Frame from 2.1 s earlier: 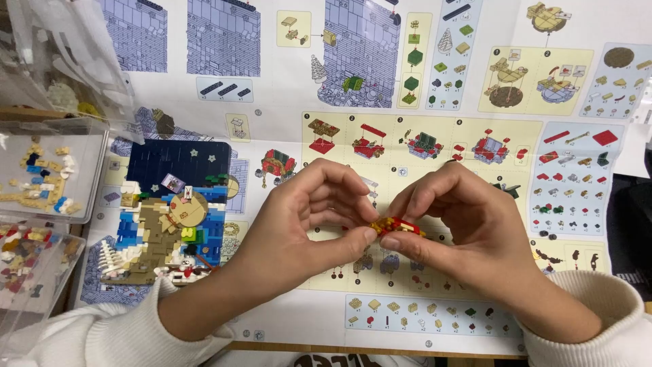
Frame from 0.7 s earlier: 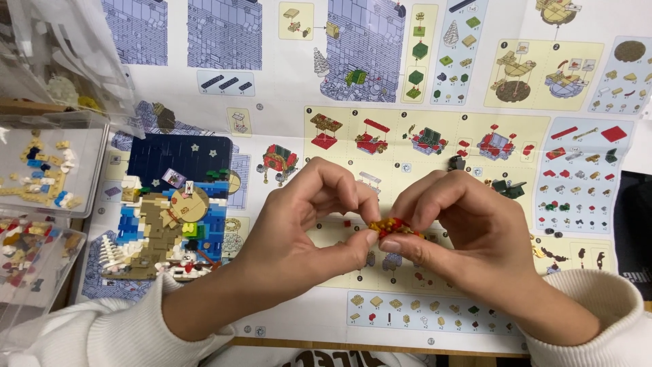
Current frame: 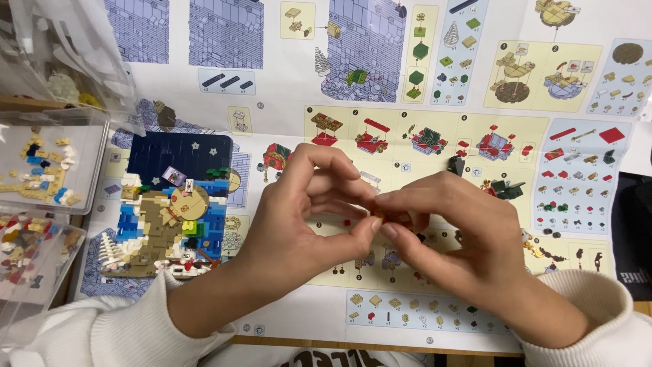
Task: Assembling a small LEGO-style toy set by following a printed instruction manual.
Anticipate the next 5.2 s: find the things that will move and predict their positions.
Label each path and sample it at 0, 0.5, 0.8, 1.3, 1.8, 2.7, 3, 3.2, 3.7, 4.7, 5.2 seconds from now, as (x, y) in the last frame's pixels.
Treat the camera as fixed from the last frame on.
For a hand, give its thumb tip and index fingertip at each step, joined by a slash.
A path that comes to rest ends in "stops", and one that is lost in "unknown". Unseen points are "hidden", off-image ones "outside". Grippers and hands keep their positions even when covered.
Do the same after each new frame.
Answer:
red and gold brick assembly: (389, 216) (383, 221) (373, 209) (371, 213) (367, 212) (368, 209) (368, 221) (370, 233) (368, 249) (377, 229) (374, 215)
left hand: (375, 228)/(352, 181) (386, 241)/(371, 173) (383, 224)/(385, 200) (376, 226)/(381, 204) (373, 222)/(378, 200) (371, 224)/(382, 203) (369, 234)/(376, 214) (376, 241)/(378, 221) (375, 262)/(378, 242) (384, 242)/(393, 203) (378, 231)/(387, 192)
right hand: (385, 225)/(380, 204) (399, 217)/(390, 211) (403, 222)/(408, 205) (394, 221)/(394, 202) (391, 225)/(390, 207) (385, 228)/(384, 212) (386, 238)/(386, 222) (389, 251)/(388, 237) (392, 263)/(387, 249) (397, 239)/(406, 228) (403, 223)/(400, 215)

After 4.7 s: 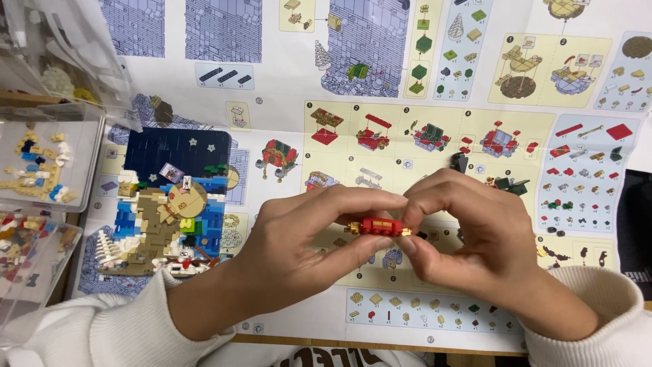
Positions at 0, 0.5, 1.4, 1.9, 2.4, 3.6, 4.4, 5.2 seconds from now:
red and gold brick assembly: (378, 227) (375, 212) (375, 198) (383, 207) (381, 215) (382, 220) (383, 221) (388, 234)
tiny gold piece: hidden hidden hidden hidden hidden hidden (524, 232) (446, 219)
left hand: (385, 240)/(394, 201) (379, 230)/(388, 189) (365, 201)/(377, 183) (381, 229)/(371, 201) (379, 235)/(362, 213) (377, 241)/(385, 204) (380, 241)/(386, 208) (376, 237)/(401, 210)
right hand: (398, 237)/(407, 226) (404, 221)/(402, 213) (400, 203)/(396, 200) (396, 212)/(396, 210) (394, 219)/(387, 213) (535, 231)/(519, 216) (528, 247)/(536, 240) (453, 226)/(468, 219)

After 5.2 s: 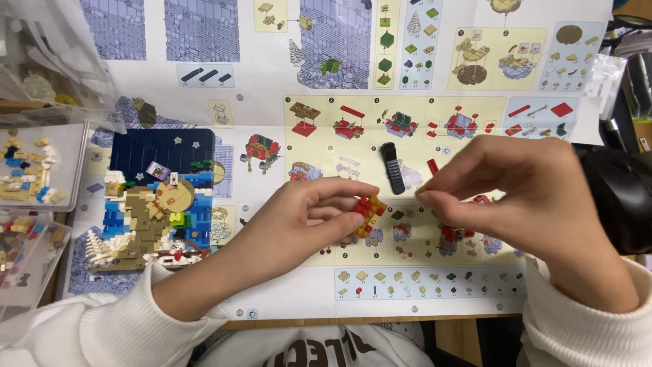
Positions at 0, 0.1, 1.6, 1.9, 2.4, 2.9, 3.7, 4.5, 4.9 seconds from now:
red and gold brick assembly: (368, 215) (366, 216) (340, 198) (339, 202) (341, 206) (339, 205) (349, 189) (359, 191) (355, 178)
tiny gold piece: (419, 195) (400, 192) (362, 196) (361, 201) (364, 204) (360, 204) (366, 186) (374, 187) hidden
left hand: (357, 217)/(379, 193) (358, 216)/(380, 193) (358, 206)/(359, 175) (357, 211)/(356, 177) (359, 214)/(362, 183) (354, 213)/(356, 188) (352, 198)/(352, 170) (358, 205)/(356, 174) (352, 193)/(356, 173)
right hand: (425, 201)/(437, 193) (406, 204)/(417, 198) (366, 202)/(381, 195) (362, 212)/(368, 199) (365, 210)/(367, 217) (363, 209)/(366, 215) (366, 198)/(359, 187) (367, 199)/(363, 193) (414, 161)/(406, 144)

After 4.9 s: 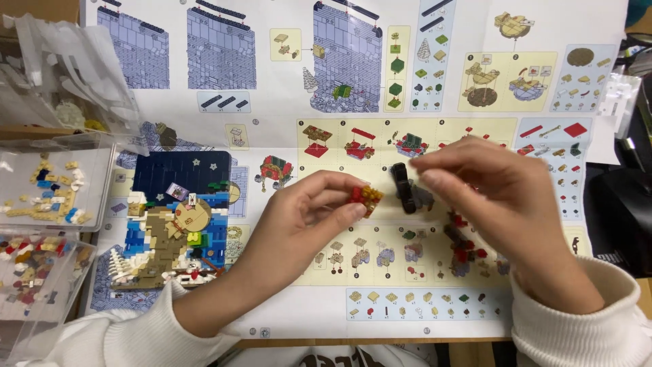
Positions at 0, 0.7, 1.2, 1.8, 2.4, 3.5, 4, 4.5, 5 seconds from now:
red and gold brick assembly: (366, 198) (363, 200) (368, 216) (365, 212) (367, 213) (367, 205) (367, 202) (361, 193) (353, 190)
small red brick: (458, 219) (460, 219) (469, 214) (364, 200) (368, 199) (366, 191) (367, 187) (365, 183) (358, 186)
left hand: (363, 212)/(366, 193) (355, 210)/(368, 186) (362, 224)/(368, 206) (362, 221)/(371, 201) (364, 221)/(372, 206) (359, 215)/(369, 204) (357, 210)/(368, 208) (352, 206)/(358, 197) (356, 207)/(355, 198)
right hand: (424, 181)/(416, 165) (471, 229)/(466, 218) (486, 222)/(482, 221) (376, 200)/(375, 207) (383, 202)/(382, 203) (373, 195)/(372, 196) (375, 191)/(363, 193) (373, 187)/(362, 185) (368, 192)/(361, 184)

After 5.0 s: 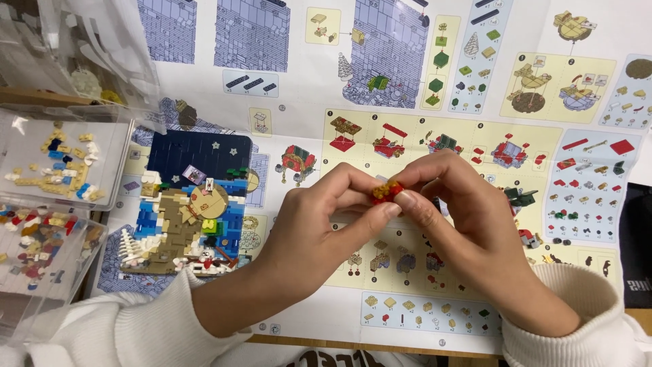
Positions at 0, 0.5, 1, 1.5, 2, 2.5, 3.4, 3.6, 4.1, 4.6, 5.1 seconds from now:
red and gold brick assembly: (387, 193) (387, 202) (389, 200) (390, 204) (392, 207) (402, 213) (402, 209) (400, 210) (391, 204) stops
small red brick: (396, 190) (394, 199) (399, 202) (399, 206) (401, 208) (411, 213) hidden hidden hidden hidden hidden
left hand: (392, 212)/(389, 201) (384, 218)/(384, 200) (387, 215)/(392, 197) (383, 214)/(393, 197) (384, 220)/(386, 187) (389, 228)/(393, 203) (393, 224)/(395, 193) (391, 221)/(393, 195) (386, 215)/(382, 202) (388, 221)/(387, 198) (388, 224)/(388, 198)
right hand: (404, 196)/(395, 186) (399, 207)/(396, 198) (402, 211)/(402, 193) (411, 205)/(410, 197) (404, 221)/(408, 211) (408, 220)/(408, 215) (561, 247)/(538, 225) (568, 262)/(554, 242) (540, 275)/(522, 254) (523, 259)/(516, 238) (539, 266)/(536, 231)

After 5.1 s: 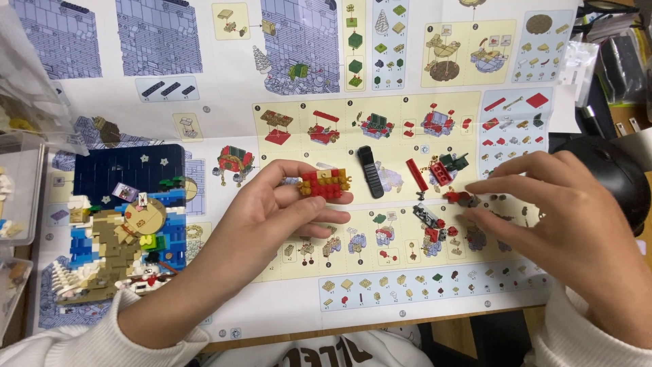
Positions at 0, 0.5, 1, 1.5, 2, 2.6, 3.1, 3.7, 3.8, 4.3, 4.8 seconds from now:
red and gold brick assembly: (324, 183) (211, 100) (258, 126) (330, 185) (329, 189) (328, 188) (269, 154) (291, 170) (295, 172) (322, 203) (319, 203)
small grey piece: hidden (468, 199) (468, 199) (468, 201) (476, 202) (475, 206) (496, 202) hidden hidden hidden hidden
tiny red piece: (452, 231) (452, 231) (452, 231) (452, 231) (452, 231) (452, 231) (452, 231) (444, 238) (442, 239) (379, 238) (361, 213)
left hand: (322, 201)/(323, 178) (215, 122)/(211, 98) (259, 148)/(259, 124) (321, 207)/(335, 168) (324, 215)/(333, 175) (326, 213)/(332, 173) (269, 162)/(274, 140) (294, 182)/(289, 157) (295, 181)/(291, 162) (328, 220)/(323, 194) (328, 226)/(325, 194)
right hand: (474, 218)/(467, 186) (482, 222)/(481, 207) (473, 209)/(482, 195) (456, 210)/(474, 196) (480, 205)/(491, 204) (488, 201)/(493, 204) (515, 192)/(515, 193) (449, 247)/(456, 240) (447, 246)/(452, 240) (385, 246)/(389, 234) (361, 222)/(367, 212)

